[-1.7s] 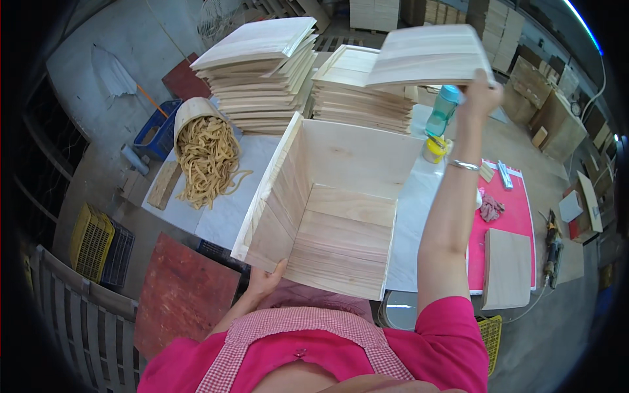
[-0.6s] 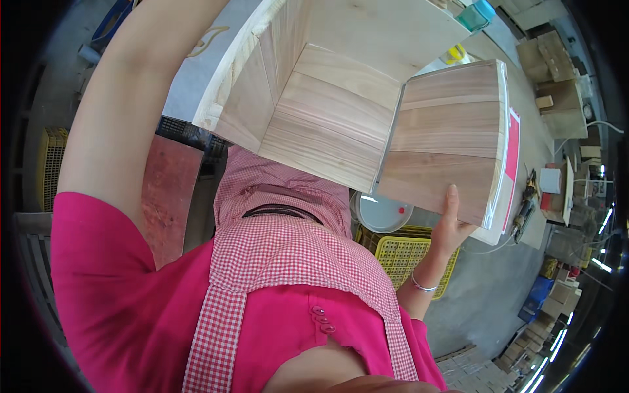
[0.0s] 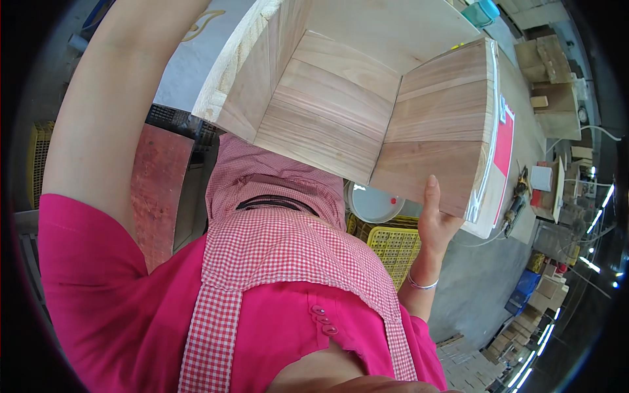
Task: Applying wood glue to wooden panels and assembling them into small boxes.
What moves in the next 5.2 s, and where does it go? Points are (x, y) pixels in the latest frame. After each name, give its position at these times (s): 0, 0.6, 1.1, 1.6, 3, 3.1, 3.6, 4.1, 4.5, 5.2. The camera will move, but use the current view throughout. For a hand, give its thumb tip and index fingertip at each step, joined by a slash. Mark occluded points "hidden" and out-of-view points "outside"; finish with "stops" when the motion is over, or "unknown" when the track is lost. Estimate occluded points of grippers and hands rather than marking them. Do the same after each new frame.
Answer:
open wooden box: (329, 88) (340, 87) (349, 86) (346, 92) (330, 103) (338, 102) (358, 81) (356, 70) stops
wooden side panel: (437, 133) (440, 127) (442, 124) hidden (432, 128) (443, 136) (431, 127) (425, 118) (431, 136) (431, 136)
left hand: outside outside outside outside (273, 55)/(284, 62) (231, 85)/(245, 87) outside unknown
right hand: (430, 182)/(458, 166) (427, 185)/(455, 167) (421, 183)/(445, 167) unknown

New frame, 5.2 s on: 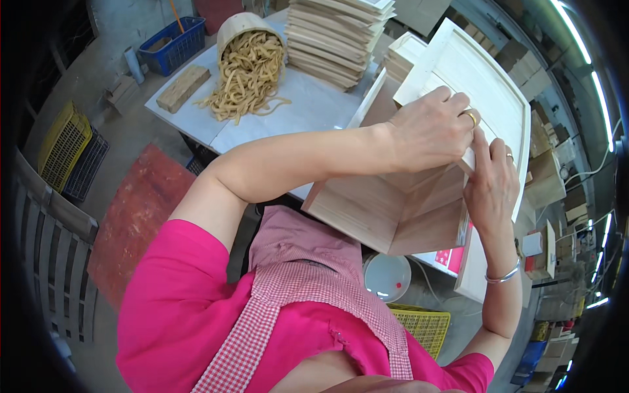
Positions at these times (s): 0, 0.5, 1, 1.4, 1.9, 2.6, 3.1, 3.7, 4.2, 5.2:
open wooden box: (383, 196) (378, 194) (377, 195) (392, 189) (387, 182) (391, 172) (390, 169) (390, 181) stops
wooden side panel: (434, 211) (434, 211) (434, 211) hidden hidden (424, 245) (425, 246) (419, 242) stops
framed wooden panel: (472, 103) (422, 139) (408, 150) (412, 152) (409, 155) stops
tan rubber band: hidden hidden hidden hidden hidden hidden hidden (281, 102) (284, 101) (362, 255)
left hand: (452, 138)/(463, 124) (337, 183)/(345, 133) (338, 177)/(349, 143) (320, 159)/(329, 136) (317, 157)/(325, 138) (320, 165)/(331, 139) (319, 166)/(330, 144) (309, 143)/(315, 125) (275, 97)/(275, 102) (301, 259)/(299, 241)
right hand: (481, 167)/(479, 130) (453, 201)/(442, 163) (439, 203)/(428, 167) (424, 196)/(421, 169) (413, 199)/(415, 173) (451, 241)/(466, 223) (455, 243)/(465, 226) (468, 250)/(475, 229) (485, 273)/(491, 255) (394, 297)/(401, 297)

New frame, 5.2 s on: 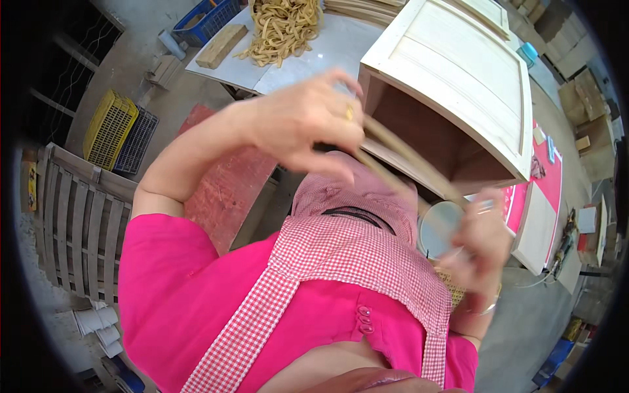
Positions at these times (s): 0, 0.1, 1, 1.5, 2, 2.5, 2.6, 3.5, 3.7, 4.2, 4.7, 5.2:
open wooden box: (442, 108) (442, 108) (417, 138) (423, 118) (434, 82) (443, 76) (443, 76) (443, 76) (443, 76) (439, 86) (424, 76) (395, 62)
wooden side panel: (482, 169) (482, 169) (480, 192) (483, 186) (474, 182) hidden hidden hidden (474, 161) stops
framed wooden panel: (457, 74) (457, 74) (442, 111) (439, 90) (441, 66) (445, 61) (445, 61) (445, 61) (445, 61) (461, 82) (451, 75) (457, 64)
tan rubber band: (408, 167) (450, 139) (442, 112) (432, 112) (423, 105) (503, 157) (514, 145) (432, 83) (446, 83) (411, 53) (418, 19) (477, 58)
left hand: (338, 178)/(334, 155) (328, 102)/(316, 84) (319, 146)/(337, 138) (329, 142)/(337, 133) (458, 180)/(484, 174) (502, 175)/(518, 179) (504, 171)/(517, 172) (515, 167)/(520, 163) (437, 115)/(452, 90) (377, 87)/(387, 59) (373, 84)/(383, 55) (347, 65)/(344, 50)
right hand: (448, 236)/(457, 238) (541, 212)/(539, 213) (457, 212)/(458, 207) (464, 193)/(469, 182) (464, 185)/(470, 180) (517, 151)/(516, 147) (524, 137)/(521, 134) (528, 129)/(529, 124) (489, 79)/(486, 65) (413, 37)/(418, 33) (419, 8)/(428, 10) (462, 30)/(467, 32)

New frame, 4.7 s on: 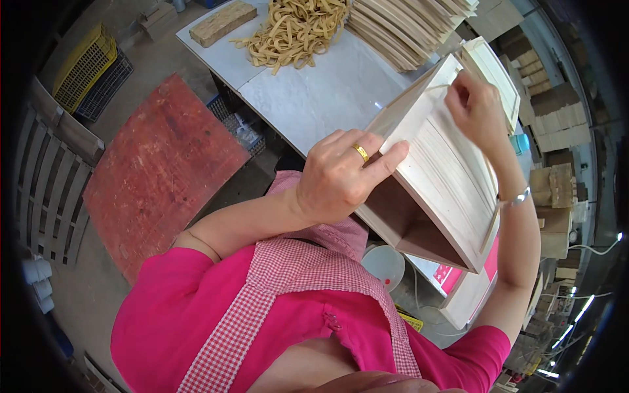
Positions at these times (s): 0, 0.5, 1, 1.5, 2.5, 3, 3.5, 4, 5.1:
open wooden box: (428, 177) (412, 164) (412, 164) (412, 164) (412, 164) (407, 208) (410, 208) (405, 209) (439, 166)
wooden side panel: (430, 244) (430, 244) (430, 244) (430, 244) (430, 244) (440, 241) (443, 236) (441, 236) (428, 245)
framed wooden panel: (447, 167) (459, 161) (459, 161) (459, 161) (459, 161) (470, 210) (471, 202) (473, 214) (448, 143)
tan rubber band: (440, 88) (476, 147) (477, 137) (477, 137) (477, 137) hidden hidden hidden (456, 136)
tan rubber band: hidden hidden (305, 60) (341, 177) (436, 168) (455, 196) (466, 196) (473, 203) (402, 180)
left hand: (376, 165)/(402, 147) (356, 123)/(358, 104) (309, 69)/(300, 67) (338, 178)/(336, 176) (300, 168)/(319, 165) (289, 169)/(312, 168) (293, 162)/(316, 158) (292, 163)/(314, 158) (441, 71)/(416, 76)
right hand: (455, 94)/(461, 100) (481, 132)/(484, 134) (407, 183)/(414, 140) (362, 210)/(366, 172) (428, 259)/(430, 264) (404, 255)/(406, 259) (404, 251)/(407, 251) (405, 247)/(409, 241) (501, 162)/(483, 174)

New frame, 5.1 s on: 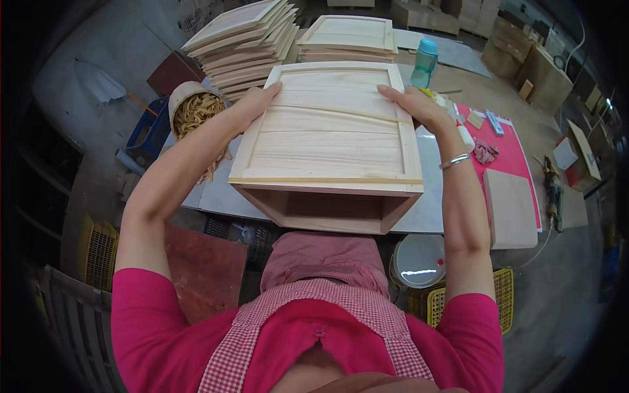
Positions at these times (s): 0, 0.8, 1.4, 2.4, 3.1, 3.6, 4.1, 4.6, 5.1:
open wooden box: (326, 147) (312, 144) (315, 133) (339, 134) (289, 146) (276, 138) (295, 135) (294, 131) (311, 120)
wooden side panel: (396, 209) (387, 165) (378, 127) (394, 139) hidden hidden hidden hidden hidden
framed wooden panel: (329, 123) (306, 183) (299, 179) (356, 192) (223, 184) (177, 152) hidden hidden hidden
tan rubber band: (334, 111) (312, 175) (303, 173) hidden (285, 166) hidden hidden hidden hidden
tan rubber band: (326, 181) (309, 194) (295, 192) (378, 151) (283, 192) (312, 154) (326, 111) (328, 208) hidden
left hand: (282, 85)/(281, 103) (234, 149)/(240, 136) (209, 156)/(210, 138) (383, 168)/(378, 154) (204, 112)/(207, 102) (284, 137)/(292, 143) (298, 104)/(303, 112) (312, 151)/(310, 153) (279, 67)/(290, 69)
right hand: (382, 86)/(391, 110) (362, 172)/(390, 135) (371, 179)/(382, 150) (387, 161)/(380, 159) (313, 84)/(303, 63) (254, 108)/(256, 83) (263, 121)/(273, 95) (258, 123)/(270, 98) (257, 122)/(258, 95)

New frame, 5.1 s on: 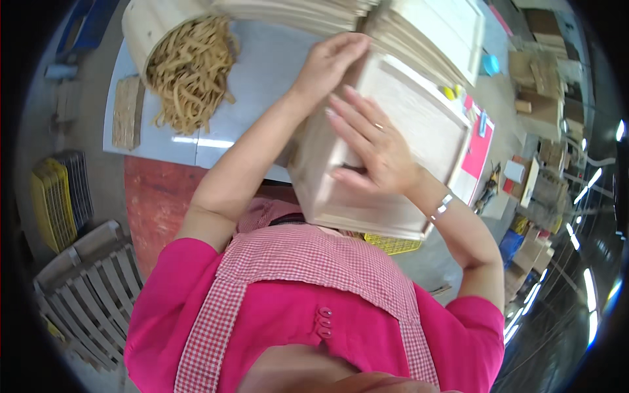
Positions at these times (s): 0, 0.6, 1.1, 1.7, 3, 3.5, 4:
left hand: (362, 43)/(369, 43) (360, 33)/(362, 42) (354, 45)/(355, 55) (355, 38)/(360, 48) (381, 43)/(382, 54) (376, 46)/(378, 57) (378, 39)/(379, 45)
right hand: (340, 168)/(339, 114) (463, 107)/(458, 110) (459, 118)/(455, 124) (442, 213)/(431, 214) (463, 131)/(458, 137) (463, 131)/(457, 135) (465, 121)/(460, 125)

